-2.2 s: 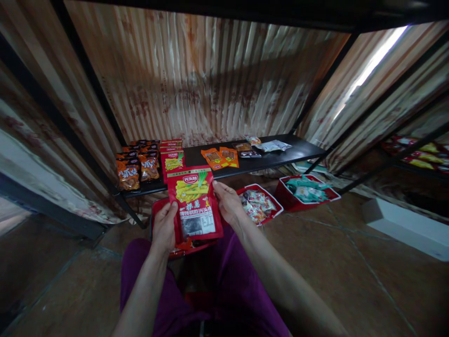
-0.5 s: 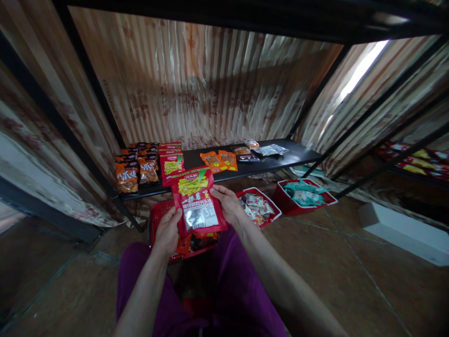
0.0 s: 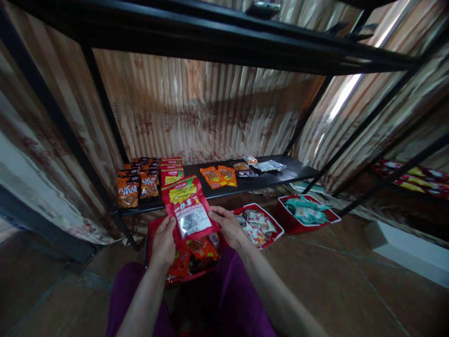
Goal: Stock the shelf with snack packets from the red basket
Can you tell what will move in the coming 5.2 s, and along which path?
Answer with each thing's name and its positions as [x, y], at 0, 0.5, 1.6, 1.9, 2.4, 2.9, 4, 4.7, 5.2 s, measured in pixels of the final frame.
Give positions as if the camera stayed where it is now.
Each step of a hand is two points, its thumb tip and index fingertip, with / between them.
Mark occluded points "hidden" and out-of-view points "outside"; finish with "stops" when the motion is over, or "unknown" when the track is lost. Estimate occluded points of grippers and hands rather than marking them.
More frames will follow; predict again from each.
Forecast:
red snack packet with yellow sticks and green onion picture: [189, 210] [189, 208] [186, 206] [184, 204] [192, 210] [199, 203] [192, 214] stops
left hand: [175, 217]/[175, 214] [175, 216]/[174, 210] [183, 220]/[181, 211] [189, 228]/[186, 212] [198, 238]/[197, 222] [181, 222]/[179, 218] [185, 228]/[184, 229] stops
right hand: [208, 212]/[209, 209] [209, 209]/[211, 208] [202, 217]/[195, 205] [187, 219]/[188, 203] [203, 209]/[200, 210] [211, 207]/[208, 209] [207, 235]/[206, 229] [206, 237]/[206, 227] [207, 239]/[207, 228]

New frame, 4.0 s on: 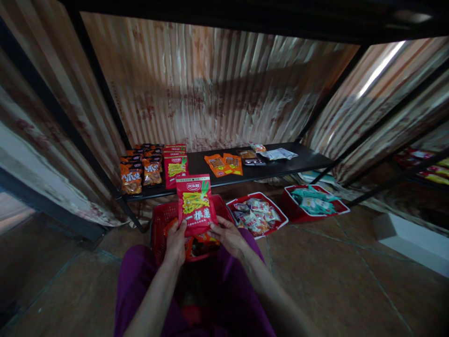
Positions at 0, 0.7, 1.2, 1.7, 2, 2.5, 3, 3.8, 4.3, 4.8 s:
red snack packet with yellow sticks and green onion picture: [196, 204] [196, 204] [197, 202] [196, 195] [188, 176] [179, 168] stops
left hand: [188, 218]/[187, 218] [188, 217]/[187, 217] [189, 217]/[188, 217] [188, 206]/[190, 207] [180, 187]/[182, 188] [172, 180]/[169, 175] [172, 181]/[170, 176] [181, 184]/[181, 174] stops
right hand: [210, 225]/[209, 219] [210, 228]/[209, 217] [211, 230]/[210, 218] [210, 213]/[210, 209] [197, 193]/[199, 191] [187, 180]/[188, 179] [185, 179]/[186, 179] [184, 181]/[185, 181] [186, 181]/[187, 181] [190, 177]/[191, 179]

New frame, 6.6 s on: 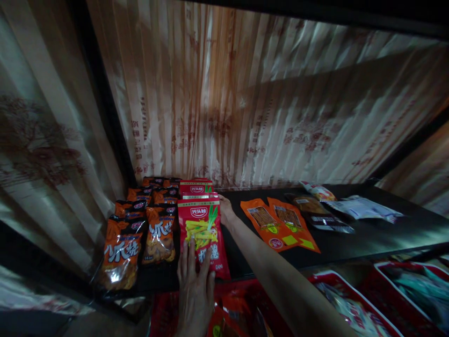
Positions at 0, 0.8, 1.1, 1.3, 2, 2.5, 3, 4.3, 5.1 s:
left hand: [204, 270]/[211, 248] [203, 267]/[205, 246] [203, 267]/[205, 246] [201, 267]/[205, 245] [204, 269]/[206, 248] [202, 268]/[203, 246] [202, 266]/[206, 246] [205, 270]/[210, 253] [212, 276]/[219, 258]
right hand: [210, 199]/[213, 198] [212, 193]/[212, 196] [213, 198]/[214, 199] [215, 199]/[217, 201] [213, 194]/[214, 197] [224, 230]/[225, 224] [218, 233]/[217, 231] [189, 223]/[189, 205] [187, 222]/[187, 206]

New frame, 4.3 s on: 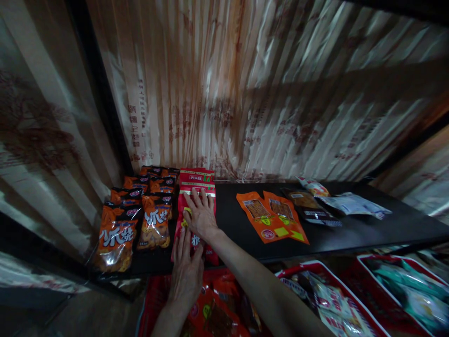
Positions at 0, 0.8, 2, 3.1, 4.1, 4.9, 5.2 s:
left hand: [198, 255]/[203, 240] [204, 261]/[212, 245] [204, 264]/[211, 242] [205, 264]/[211, 242] [205, 263]/[209, 240] [208, 274]/[211, 247] [203, 279]/[210, 251]
right hand: [185, 212]/[185, 194] [183, 211]/[183, 196] [186, 199]/[188, 184] [178, 205]/[178, 192] [184, 204]/[188, 189] [216, 218]/[219, 207] [220, 248]/[219, 243]

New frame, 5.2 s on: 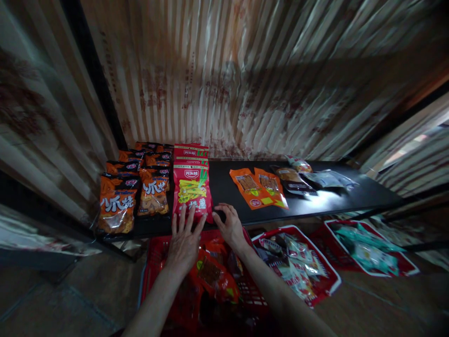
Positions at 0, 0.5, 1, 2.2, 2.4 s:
right hand: [215, 213]/[215, 210] [201, 205]/[200, 191] [192, 200]/[192, 187] [172, 167]/[176, 156] [173, 167]/[177, 157]

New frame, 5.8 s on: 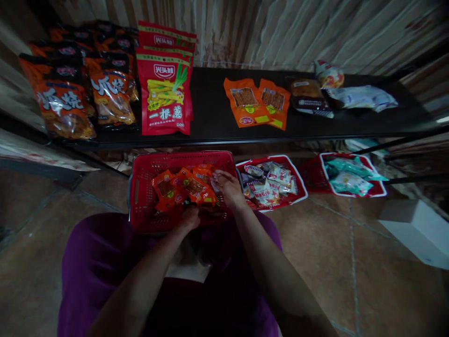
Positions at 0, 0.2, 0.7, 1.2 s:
dark brown snack packet with clear window: hidden hidden [200, 201] [168, 186]

